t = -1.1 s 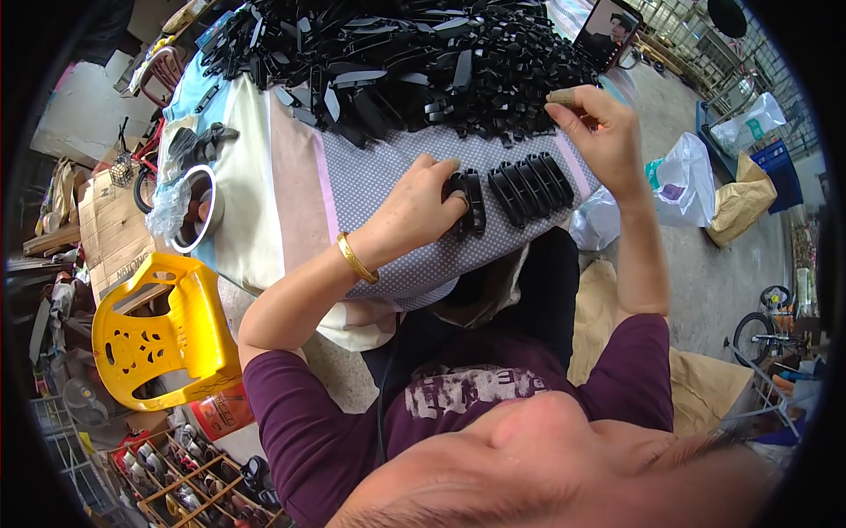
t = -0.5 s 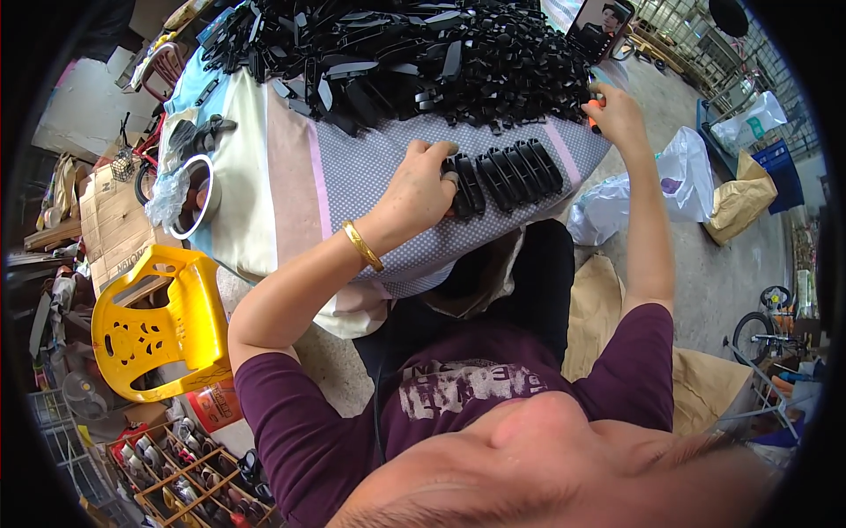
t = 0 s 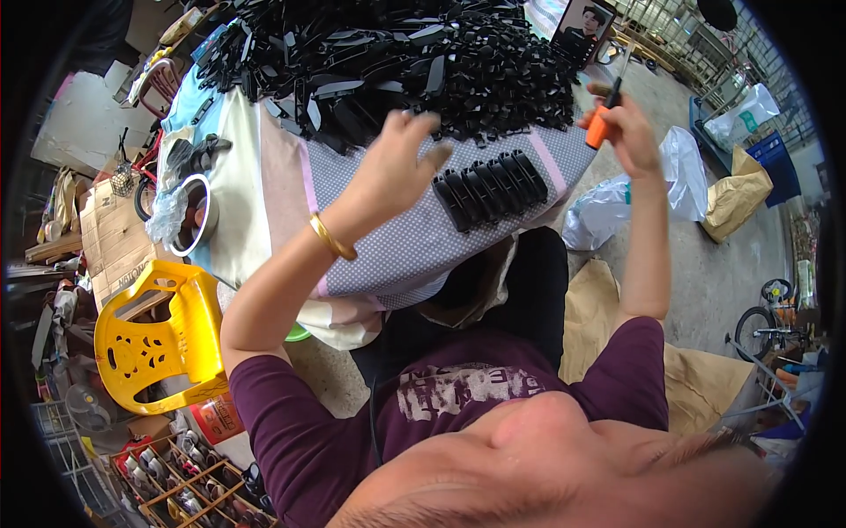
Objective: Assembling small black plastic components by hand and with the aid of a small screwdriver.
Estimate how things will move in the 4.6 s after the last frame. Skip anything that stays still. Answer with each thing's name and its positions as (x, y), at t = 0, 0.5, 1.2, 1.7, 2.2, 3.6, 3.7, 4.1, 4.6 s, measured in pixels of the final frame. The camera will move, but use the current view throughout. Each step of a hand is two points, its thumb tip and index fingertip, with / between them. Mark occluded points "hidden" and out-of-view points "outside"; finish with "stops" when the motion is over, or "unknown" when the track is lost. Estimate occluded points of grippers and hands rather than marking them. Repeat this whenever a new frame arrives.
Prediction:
small orange-handled screwdriver: (605, 111) (542, 123) (538, 117) (521, 121) (517, 124) (470, 127) (480, 132) (458, 130) (412, 101)
left hand: (450, 148)/(442, 120) (585, 75)/(586, 81) (567, 74)/(569, 88) (538, 78)/(544, 94) (530, 81)/(536, 93) (476, 84)/(490, 93) (484, 90)/(493, 101) (460, 91)/(475, 95) (394, 156)/(380, 109)
right hand: (602, 114)/(591, 93) (538, 98)/(525, 106) (524, 101)/(522, 106) (504, 111)/(501, 112) (501, 112)/(493, 106) (446, 119)/(445, 120) (451, 119)/(449, 120) (435, 118)/(435, 115) (400, 114)/(407, 110)

